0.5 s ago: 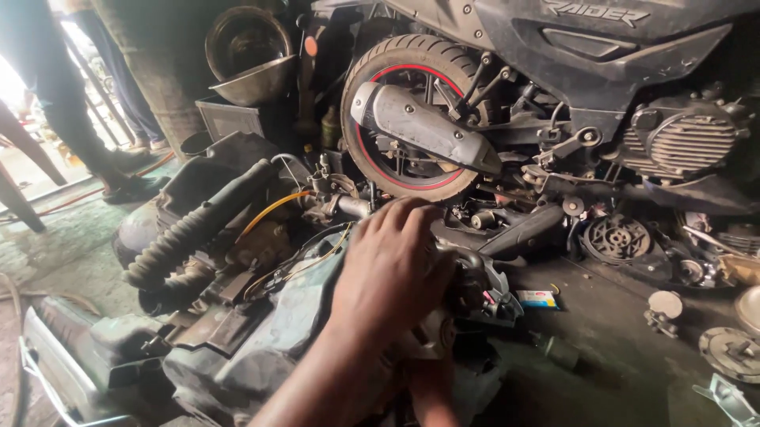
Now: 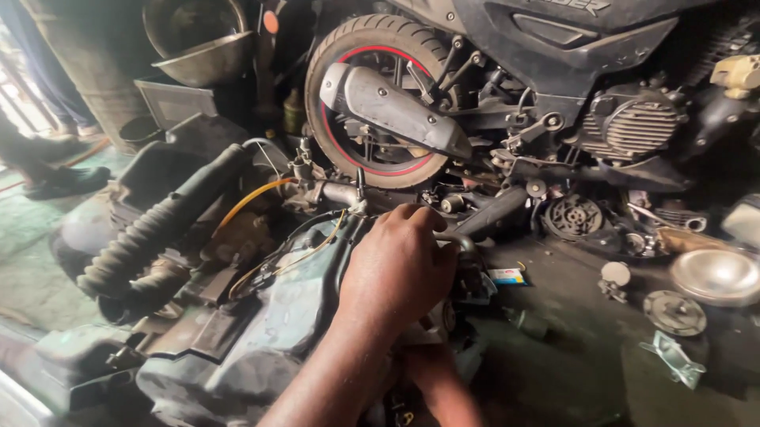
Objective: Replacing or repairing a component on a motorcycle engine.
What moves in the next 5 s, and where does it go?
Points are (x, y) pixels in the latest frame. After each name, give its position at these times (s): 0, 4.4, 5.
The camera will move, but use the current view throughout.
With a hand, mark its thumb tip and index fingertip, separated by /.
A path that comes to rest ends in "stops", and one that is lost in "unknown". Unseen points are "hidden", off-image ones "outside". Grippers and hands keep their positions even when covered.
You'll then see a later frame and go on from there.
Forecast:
left hand: (449, 247)/(435, 228) (465, 223)/(455, 220) (480, 262)/(462, 255)
right hand: (388, 336)/(405, 294) (425, 394)/(409, 388) (403, 330)/(387, 330)

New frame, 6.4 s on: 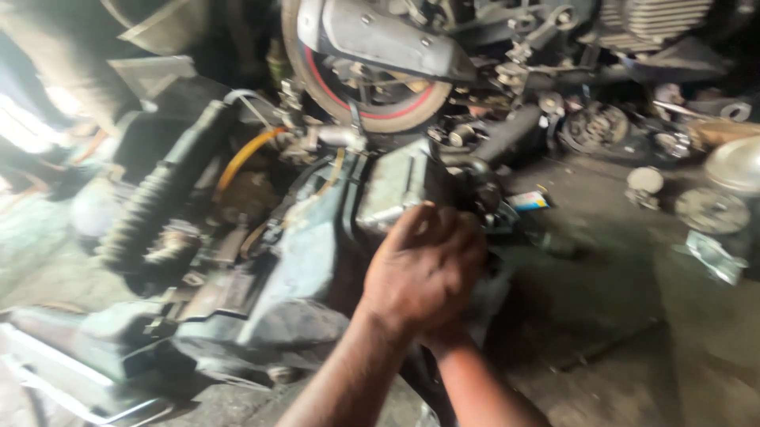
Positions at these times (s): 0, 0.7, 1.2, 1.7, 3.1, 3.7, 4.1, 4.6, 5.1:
left hand: (464, 262)/(466, 239) (446, 217)/(442, 195) (448, 217)/(444, 197) (440, 217)/(437, 199) (450, 221)/(447, 201) stops
right hand: (390, 263)/(373, 255) (412, 270)/(397, 253) (402, 279)/(400, 250) (400, 285)/(403, 251) (404, 283)/(392, 259) (453, 316)/(443, 287) (460, 330)/(454, 295) (455, 333)/(453, 296) (437, 344)/(440, 304)

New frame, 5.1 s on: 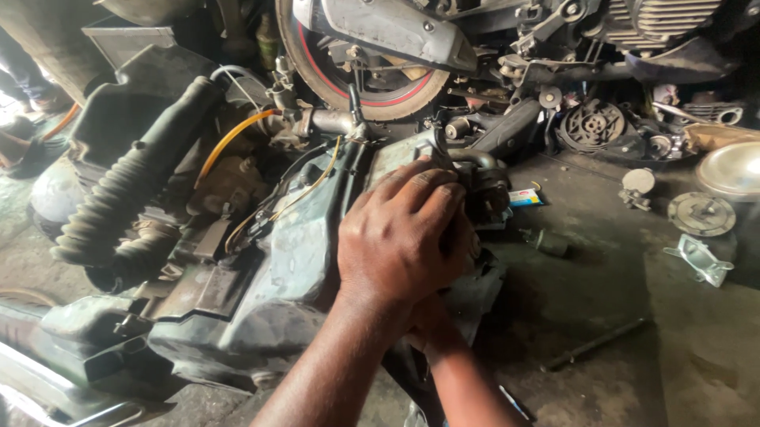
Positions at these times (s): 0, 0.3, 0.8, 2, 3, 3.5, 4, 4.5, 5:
left hand: (457, 212)/(456, 189) (456, 212)/(452, 190) (439, 205)/(432, 189) (435, 212)/(442, 199) (452, 210)/(450, 192) (453, 215)/(453, 197) (455, 217)/(453, 199) (456, 217)/(453, 199) (450, 213)/(451, 195)
right hand: (427, 341)/(431, 300) (356, 284)/(364, 237) (376, 294)/(385, 249) (397, 271)/(382, 258) (407, 274)/(390, 261) (411, 269)/(396, 248) (413, 272)/(397, 251) (407, 287)/(395, 266) (443, 290)/(443, 275)

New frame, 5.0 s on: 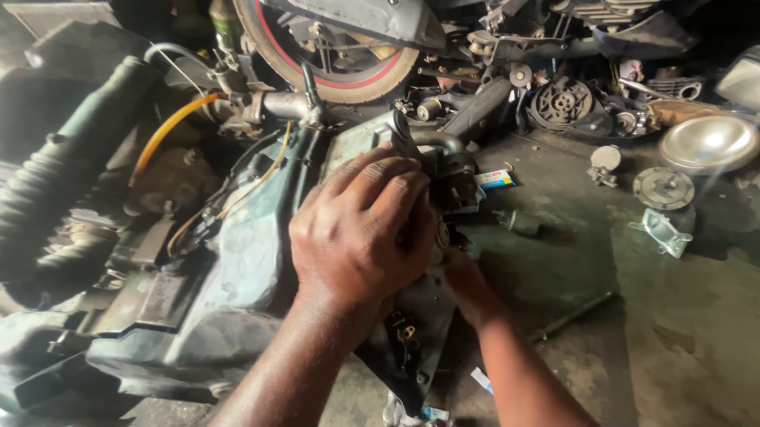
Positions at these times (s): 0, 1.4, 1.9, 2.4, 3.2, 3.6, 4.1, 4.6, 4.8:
left hand: (418, 197)/(418, 177) (417, 191)/(413, 172) (426, 193)/(419, 178) (426, 191)/(421, 173) (425, 196)/(416, 174) (429, 185)/(420, 175) (426, 184)/(420, 174) (430, 189)/(424, 175) (434, 189)/(428, 175)
right hand: (420, 274)/(420, 259) (434, 315)/(435, 312) (421, 405)/(419, 401) unknown

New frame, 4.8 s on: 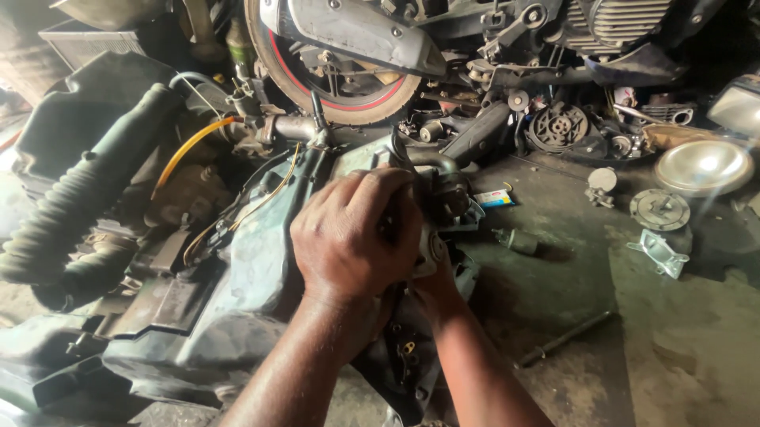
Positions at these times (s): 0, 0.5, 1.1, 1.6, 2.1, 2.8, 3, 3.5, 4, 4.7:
right hand: (388, 222)/(387, 189) (401, 194)/(374, 181) (398, 199)/(376, 183) (393, 255)/(398, 224) (385, 223)/(382, 201) (388, 218)/(384, 188) (394, 211)/(377, 189) (404, 204)/(380, 185) (404, 222)/(388, 197) (414, 224)/(392, 193)

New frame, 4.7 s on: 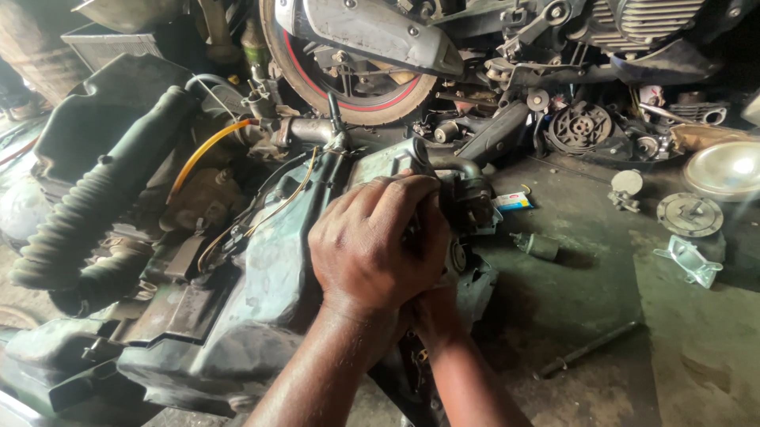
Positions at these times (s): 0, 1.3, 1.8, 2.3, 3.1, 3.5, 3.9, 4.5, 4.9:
left hand: (433, 202)/(427, 186) (426, 197)/(419, 195) (404, 204)/(410, 198) (407, 216)/(413, 204) (426, 210)/(432, 194) (432, 208)/(439, 192) (438, 211)/(446, 193) stops
right hand: (432, 225)/(409, 194) (417, 239)/(403, 225) (398, 246)/(396, 227) (371, 249)/(371, 236) (403, 251)/(392, 239) (404, 261)/(393, 242) (418, 259)/(405, 243) (412, 241)/(395, 220) (415, 251)/(402, 219)

